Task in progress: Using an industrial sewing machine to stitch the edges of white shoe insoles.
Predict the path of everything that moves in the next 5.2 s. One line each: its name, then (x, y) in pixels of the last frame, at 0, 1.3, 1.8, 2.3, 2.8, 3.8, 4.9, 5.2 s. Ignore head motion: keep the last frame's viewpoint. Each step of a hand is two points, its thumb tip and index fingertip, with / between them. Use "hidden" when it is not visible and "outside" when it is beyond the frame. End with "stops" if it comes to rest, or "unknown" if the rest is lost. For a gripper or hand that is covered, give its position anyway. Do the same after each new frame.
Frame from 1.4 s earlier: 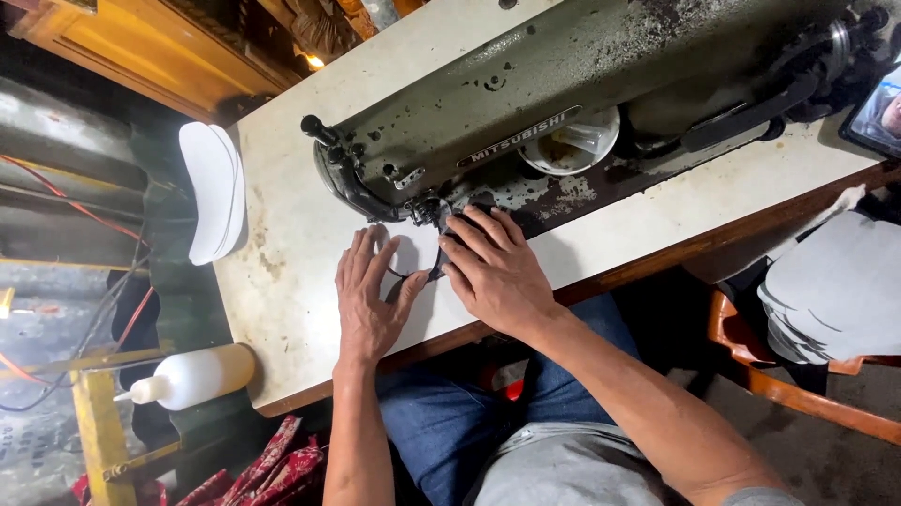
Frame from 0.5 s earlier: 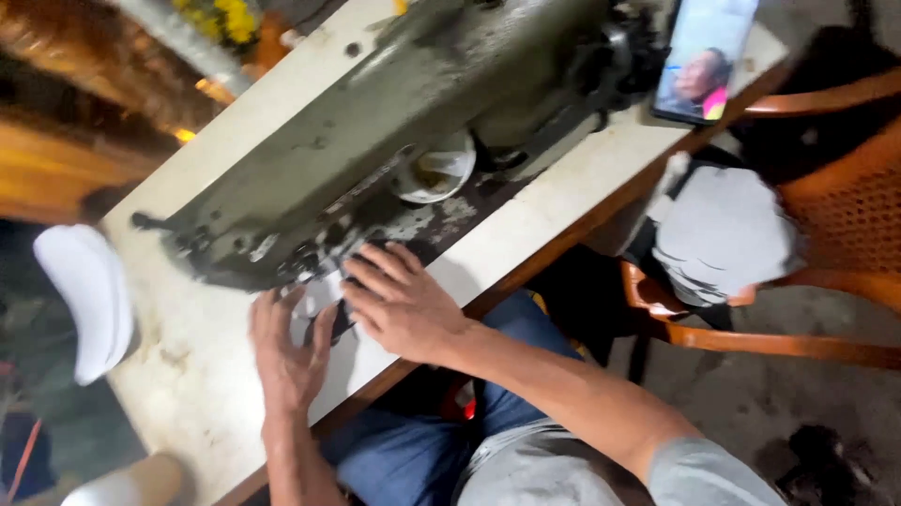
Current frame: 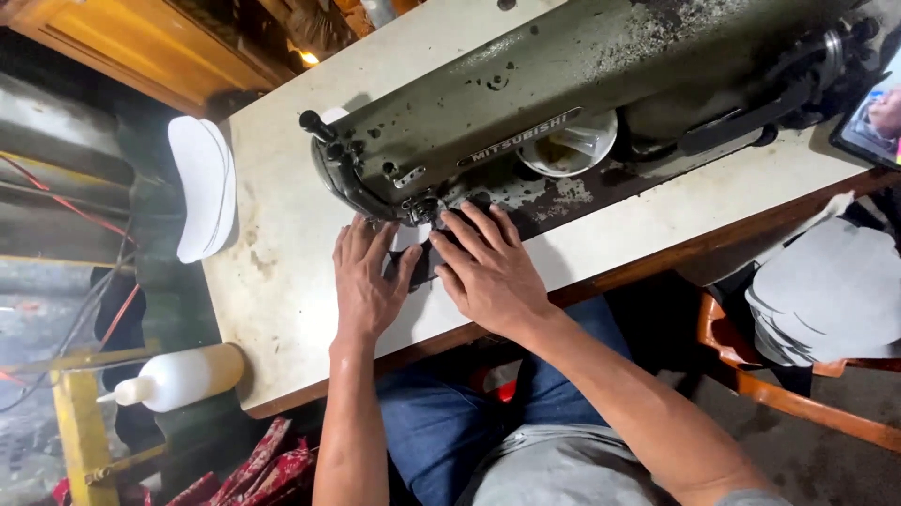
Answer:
white shoe insole: (405, 233) (369, 275) (397, 274) (422, 286) (424, 285) (420, 265) (415, 247) (414, 242)
left hand: (419, 249)/(397, 223) (432, 287)/(404, 259) (417, 330)/(394, 296) (457, 357)/(437, 329) (460, 366)/(449, 340) (443, 339)/(444, 318) (439, 309)/(437, 287) (437, 299)/(430, 276)

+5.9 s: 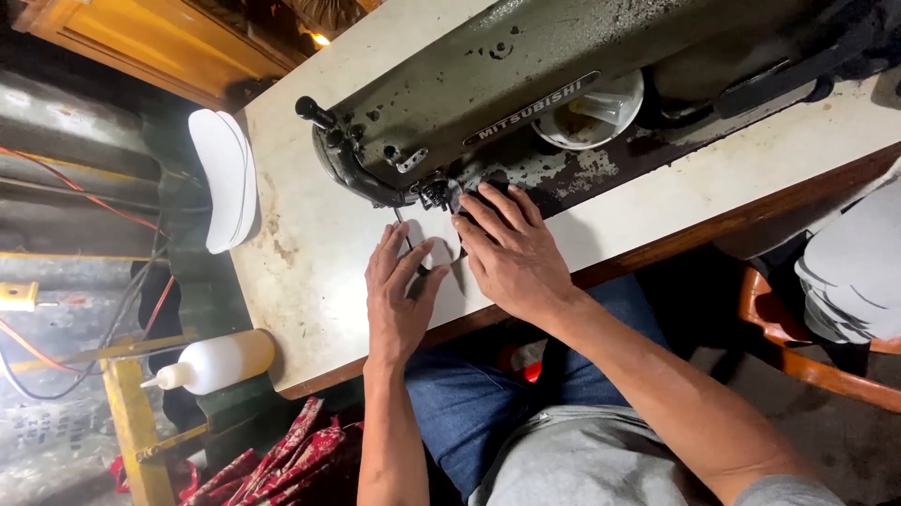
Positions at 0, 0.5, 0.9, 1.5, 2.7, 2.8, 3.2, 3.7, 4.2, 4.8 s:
white shoe insole: (427, 225) (426, 226) (423, 227) (425, 218) (367, 227) (360, 240) (388, 266) (433, 274) (442, 265) (445, 259)
left hand: (447, 267)/(431, 242) (441, 257)/(427, 233) (434, 247)/(425, 223) (427, 233)/(417, 209) (447, 251)/(417, 226) (445, 251)/(416, 228) (457, 268)/(420, 239) (467, 313)/(443, 283) (485, 352)/(466, 316) (483, 337)/(466, 310)
right hand: (464, 242)/(453, 222) (461, 245)/(455, 225) (461, 247)/(450, 224) (456, 247)/(449, 224) (455, 250)/(449, 224) (455, 252)/(449, 226) (456, 253)/(451, 227) (458, 253)/(452, 228) (465, 252)/(459, 228) (651, 318)/(641, 295)

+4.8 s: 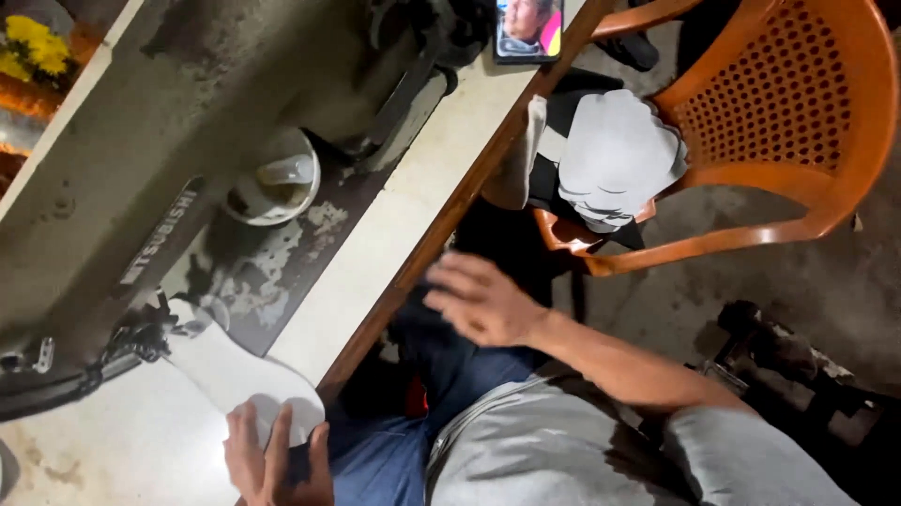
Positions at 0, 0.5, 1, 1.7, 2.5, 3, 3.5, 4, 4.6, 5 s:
white shoe insole: (237, 377) (241, 373) (234, 369) (213, 376) (186, 385) (177, 380) (179, 373) (166, 368) (177, 356) (172, 352)
white shoe insole: hidden (626, 147) (624, 144) (619, 153) (640, 152) (661, 83) (281, 495) outside (235, 505) (244, 481)
left hand: (324, 421)/(288, 411) (326, 421)/(277, 406) (310, 411)/(261, 394) (287, 407)/(235, 391) (265, 416)/(221, 396) (255, 409)/(213, 391) (251, 402)/(189, 393) (256, 412)/(212, 386) (242, 394)/(218, 372) (229, 389)/(215, 370)
right hand: (449, 314)/(430, 301) (545, 209)/(548, 164) (562, 188)/(572, 177) (577, 175)/(583, 179) (671, 137)/(667, 133) (690, 135)/(709, 171) outside outside (277, 436)/(254, 436) (277, 422)/(263, 427)

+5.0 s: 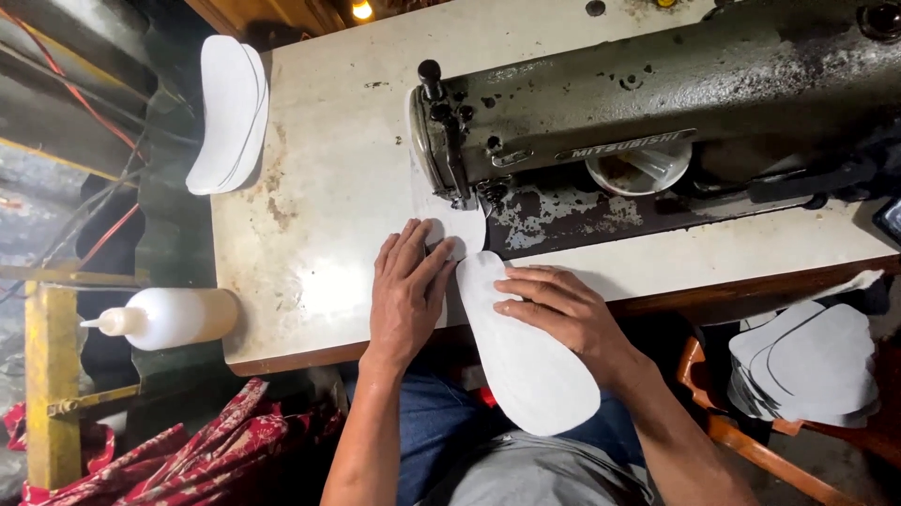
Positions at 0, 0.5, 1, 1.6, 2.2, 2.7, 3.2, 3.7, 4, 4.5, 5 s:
white shoe insole: (445, 205) (445, 203) (451, 202) (446, 203) (446, 209) (423, 145) (414, 139) (419, 74) (410, 67) (351, 132) (319, 134)
white shoe insole: (522, 346) (514, 339) (497, 333) (490, 332) (486, 322) (476, 309) (473, 307) (470, 301) (467, 299) (470, 290) (464, 280)
left hand: (451, 262)/(455, 242) (456, 273)/(468, 249) (459, 256)/(454, 237) (452, 241)/(446, 226) (448, 240)/(446, 224) (448, 245)/(450, 225) (447, 245)/(449, 223) (446, 239)/(448, 215) (427, 209)/(428, 193) (375, 183)/(345, 176) (317, 205)/(310, 183)
right hand: (513, 321)/(496, 315) (506, 310)/(492, 306) (501, 305)/(485, 297) (501, 302)/(471, 280) (507, 309)/(471, 276) (495, 298)/(465, 270) (502, 302)/(463, 263) (502, 291)/(464, 260) (505, 283)/(467, 260) (503, 283)/(474, 264) (501, 285)/(473, 268)

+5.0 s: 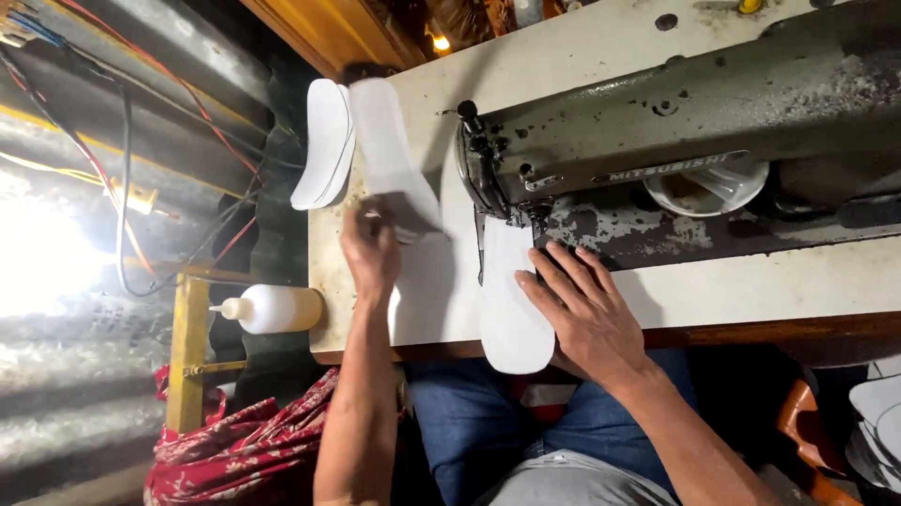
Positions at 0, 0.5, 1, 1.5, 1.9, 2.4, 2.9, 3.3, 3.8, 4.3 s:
white shoe insole: (391, 157) (329, 140) (331, 148) stops
white shoe insole: (512, 292) (510, 285) (511, 280) (514, 278) (504, 264) (510, 255) (507, 252) stops
left hand: (389, 218)/(384, 199) (348, 188)/(326, 172) (418, 246)/(387, 208) (432, 260)/(420, 234) (354, 215)/(339, 187) (358, 229)/(338, 194) (524, 315)/(505, 265) (526, 308)/(503, 259) (524, 301)/(500, 247) (515, 291)/(497, 246)
right hand: (549, 300)/(522, 281) (540, 313)/(519, 290) (549, 317)/(514, 284) (543, 344)/(531, 290) (542, 314)/(527, 301) (544, 300)/(523, 289) (542, 308)/(520, 283) (535, 294)/(536, 260) (528, 279)/(537, 244) (525, 277)/(536, 244)

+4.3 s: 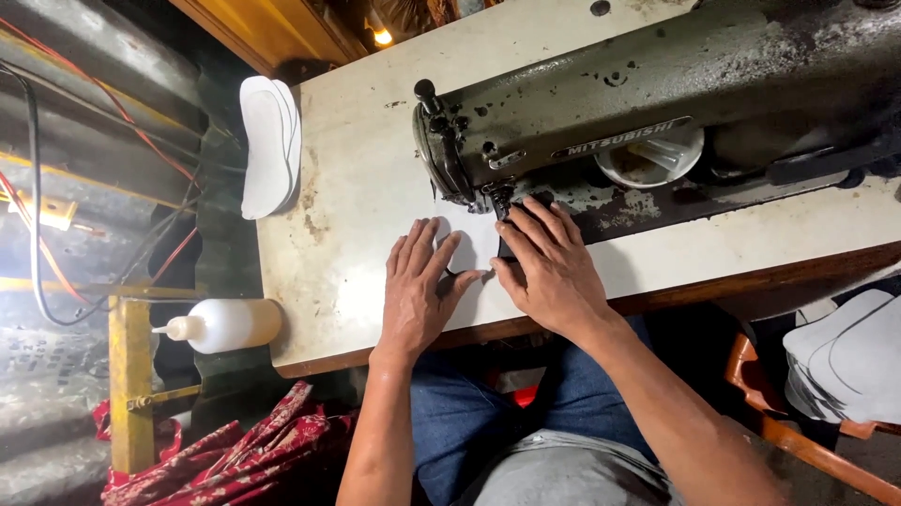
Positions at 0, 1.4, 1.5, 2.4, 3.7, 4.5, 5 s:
white shoe insole: (467, 231) (475, 227) (474, 228) (463, 221) (417, 248) (461, 268) (465, 281)
left hand: (482, 274)/(460, 232) (476, 247)/(454, 211) (476, 245)/(453, 209) (472, 250)/(453, 214) (482, 279)/(456, 243) (484, 338)/(463, 298) (487, 356)/(473, 329)

